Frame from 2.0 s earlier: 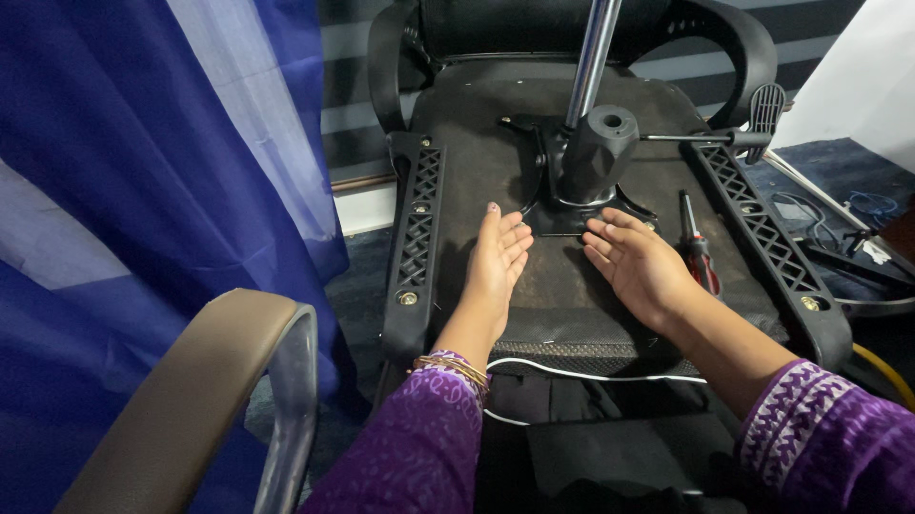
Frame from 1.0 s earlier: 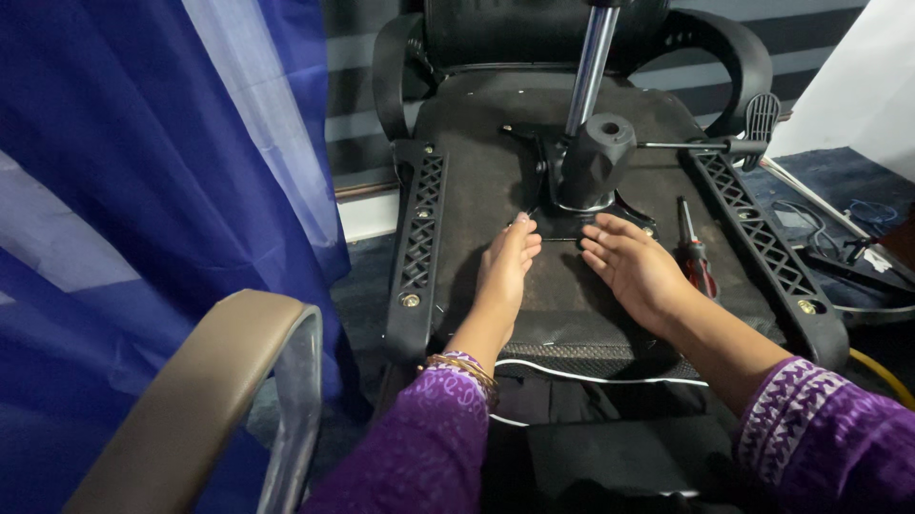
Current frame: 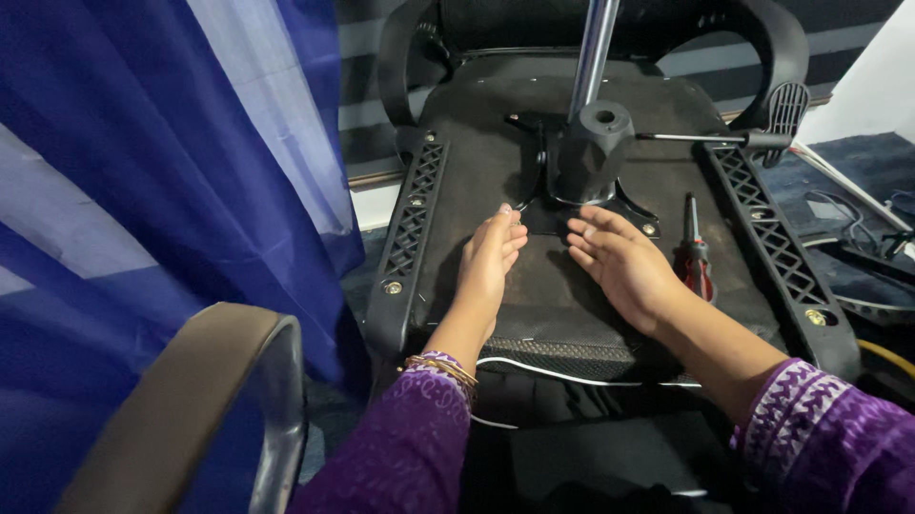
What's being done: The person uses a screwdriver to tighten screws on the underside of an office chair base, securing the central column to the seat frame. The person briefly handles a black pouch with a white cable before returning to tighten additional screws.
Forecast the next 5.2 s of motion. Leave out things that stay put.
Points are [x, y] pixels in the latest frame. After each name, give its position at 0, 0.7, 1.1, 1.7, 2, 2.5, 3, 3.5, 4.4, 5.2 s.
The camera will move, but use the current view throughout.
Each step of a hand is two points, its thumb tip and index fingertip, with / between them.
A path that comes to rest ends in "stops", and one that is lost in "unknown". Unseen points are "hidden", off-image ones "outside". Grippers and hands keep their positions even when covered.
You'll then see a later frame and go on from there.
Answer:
red and black screwdriver: [693, 257] [691, 292] [699, 224] [616, 235] [564, 232] [557, 194] [535, 126] [522, 127] [522, 128] [527, 122]
left hand: [503, 209]/[520, 216] [662, 245]/[655, 247] [690, 190]/[695, 192] [567, 182]/[556, 166] [530, 168]/[539, 150] [575, 147]/[564, 96] [576, 100]/[569, 34] [556, 104]/[544, 44] [558, 104]/[548, 42] [563, 76]/[562, 40]
right hand: [588, 233]/[578, 211] [718, 312]/[657, 298] [688, 256]/[683, 201] [621, 190]/[600, 206] [563, 240]/[554, 179] [570, 226]/[561, 197] [532, 156]/[535, 124] [523, 161]/[525, 127] [528, 157]/[531, 128] [527, 132]/[537, 95]

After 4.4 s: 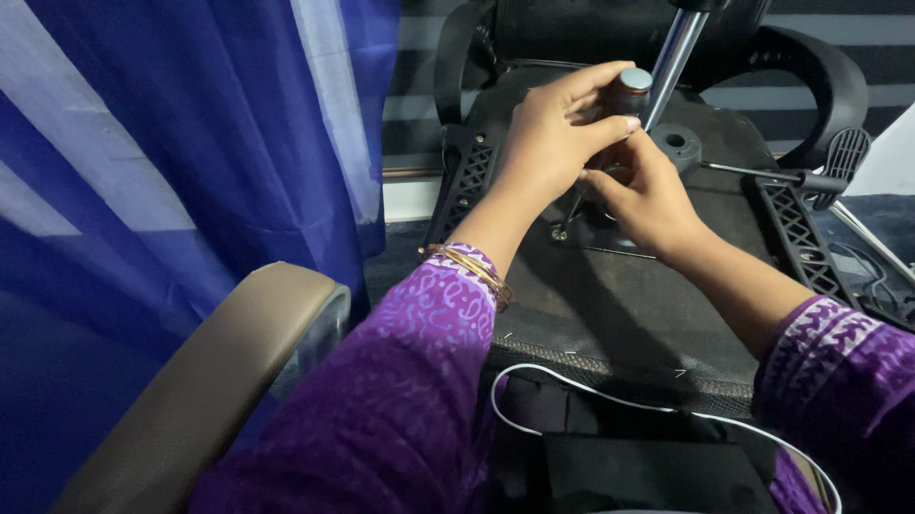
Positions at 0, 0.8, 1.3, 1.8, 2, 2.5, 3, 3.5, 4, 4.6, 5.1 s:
left hand: [630, 127]/[628, 63] [640, 99]/[640, 62] [659, 124]/[629, 96] [647, 123]/[661, 77] [649, 128]/[652, 88] [653, 115]/[637, 72] [660, 112]/[648, 73] [658, 108]/[653, 71] [640, 101]/[610, 71] [692, 92]/[682, 81] [682, 47]/[657, 103]
right hand: [586, 177]/[592, 147] [592, 151]/[605, 115] [588, 159]/[579, 128] [592, 157]/[581, 146] [590, 149]/[584, 134] [594, 117]/[593, 92] [599, 106]/[585, 103] [592, 111]/[582, 114] [579, 113]/[564, 117] [568, 136]/[569, 138] [593, 96]/[573, 105]

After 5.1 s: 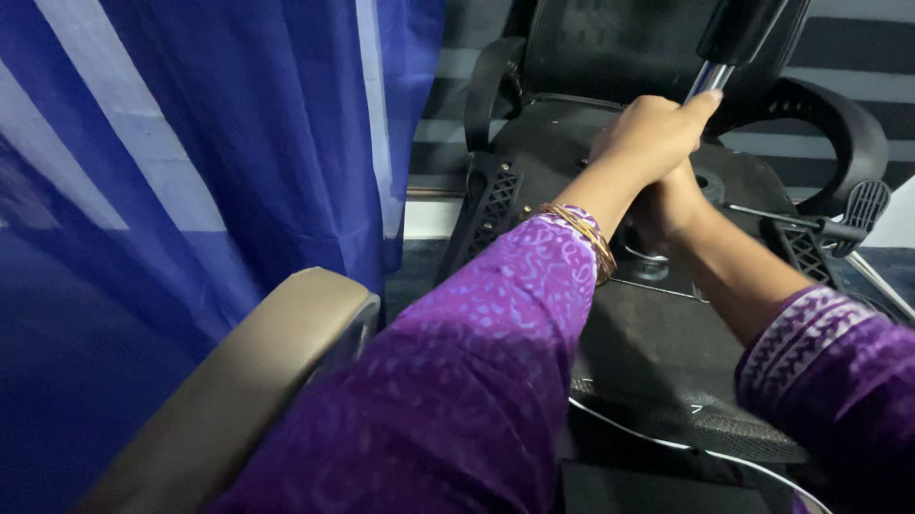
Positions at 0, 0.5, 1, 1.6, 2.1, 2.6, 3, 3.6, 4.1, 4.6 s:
red and black screwdriver: [639, 186] [635, 180] [630, 178] [628, 177] [643, 176] [635, 177] [625, 173] [647, 177] [639, 193] [641, 191]
left hand: [716, 96]/[687, 145] [707, 82]/[675, 137] [687, 112]/[692, 103] [685, 130]/[675, 115] [758, 104]/[729, 120] [730, 75]/[695, 117] [688, 107]/[707, 103] [638, 209]/[647, 183] [638, 223]/[626, 193] [641, 224]/[620, 196]
right hand: [631, 134]/[610, 141] [604, 165]/[605, 149] [611, 159]/[620, 125] [607, 169]/[616, 155] [606, 182]/[611, 159] [587, 167]/[595, 151] [590, 176]/[587, 168] [644, 159]/[673, 145] [642, 160]/[669, 162] [645, 173]/[662, 166]

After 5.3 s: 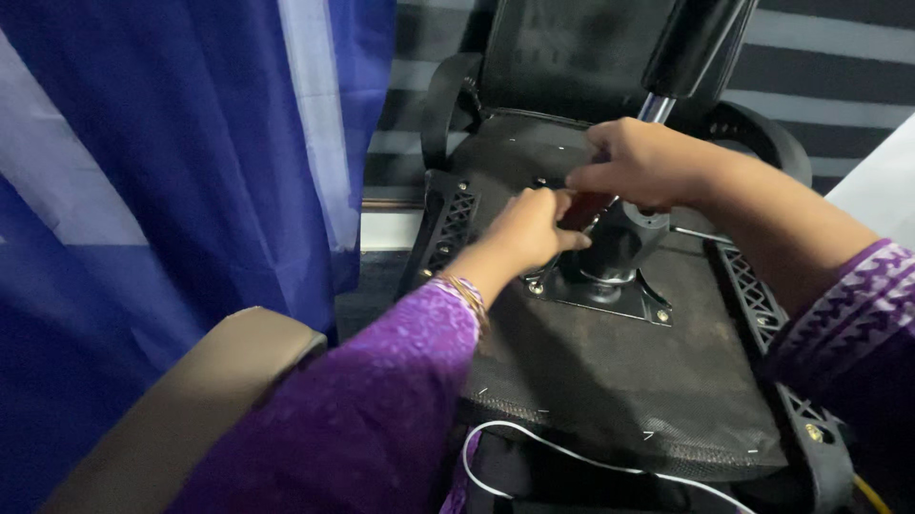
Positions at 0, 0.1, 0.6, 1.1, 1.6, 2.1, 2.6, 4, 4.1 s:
red and black screwdriver: [579, 213] [580, 212] [582, 213] [607, 225] [580, 205] [589, 200] [583, 205] [550, 217] [547, 216]
left hand: [584, 245]/[564, 223] [586, 244]/[573, 215] [592, 244]/[578, 210] [608, 256]/[612, 213] [590, 237]/[574, 204] [598, 216]/[606, 193] [613, 220]/[596, 201] [591, 205]/[565, 206] [588, 206]/[572, 212]
right hand: [573, 182]/[604, 182] [573, 186]/[600, 181] [581, 191]/[599, 180] [587, 185]/[625, 200] [562, 188]/[614, 158] [573, 180]/[625, 180] [574, 191]/[604, 184] [535, 190]/[553, 165] [531, 196]/[551, 175]

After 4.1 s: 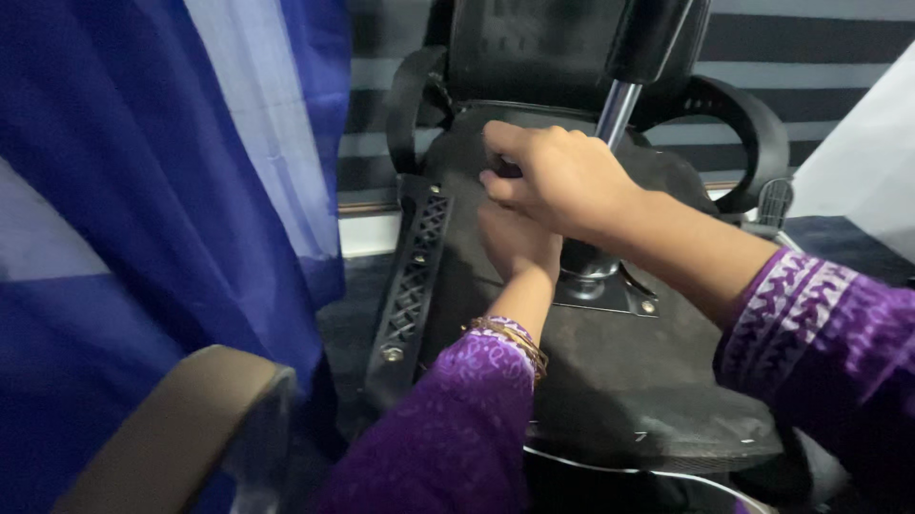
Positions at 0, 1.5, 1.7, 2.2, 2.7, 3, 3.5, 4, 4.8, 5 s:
red and black screwdriver: [515, 207] [494, 184] [457, 178] [438, 206] [479, 221] [502, 252] [533, 256] [533, 307] [544, 222] [542, 205]
left hand: [556, 193]/[542, 200] [533, 166]/[523, 168] [492, 157]/[479, 170] [474, 170]/[456, 183] [503, 180]/[493, 195] [513, 201]/[515, 215] [548, 227]/[541, 252] [541, 325]/[522, 303] [547, 213]/[546, 207] [554, 199]/[543, 184]
right hand: [494, 188]/[514, 164] [555, 190]/[576, 180] [528, 294]/[530, 277] [521, 312]/[518, 279] [522, 292]/[515, 266] [519, 315]/[517, 286] [544, 296]/[540, 285] [564, 340]/[563, 322] [553, 262]/[549, 254] [543, 244]/[535, 239]

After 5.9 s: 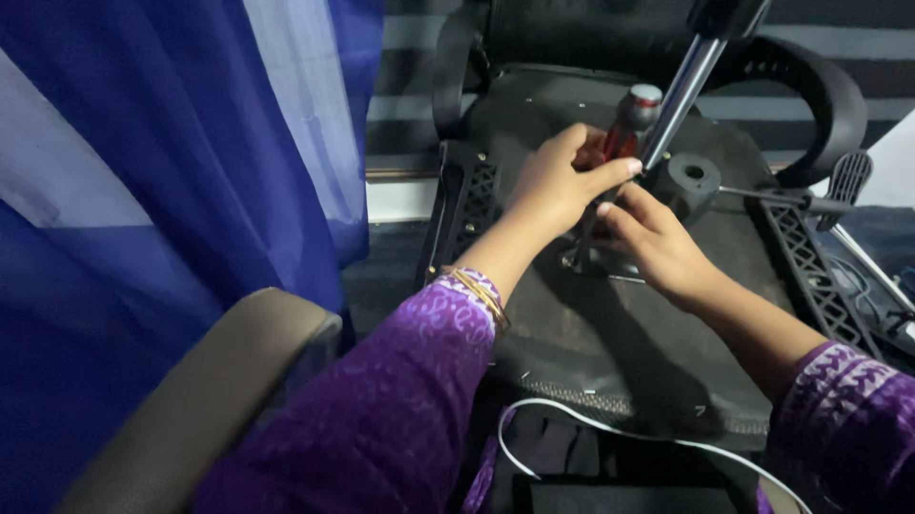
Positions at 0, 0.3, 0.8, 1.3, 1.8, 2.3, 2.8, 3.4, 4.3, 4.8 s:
red and black screwdriver: [612, 168] [614, 167] [617, 166] [624, 174] [629, 180] [629, 179] [628, 180] [631, 186] [652, 191] [642, 178]
left hand: [635, 166]/[610, 151] [634, 165]/[608, 148] [639, 168]/[608, 148] [664, 132]/[657, 106] [680, 154]/[663, 112] [674, 154]/[659, 116] [673, 156]/[657, 121] [680, 160]/[670, 117] [708, 158]/[711, 122] [699, 155]/[680, 105]
right hand: [606, 208]/[594, 205] [604, 208]/[589, 203] [608, 205]/[592, 201] [613, 207]/[598, 204] [596, 209]/[610, 203] [598, 209]/[609, 204] [599, 207]/[605, 204] [605, 214]/[603, 205] [618, 213]/[616, 207] [614, 208]/[607, 205]

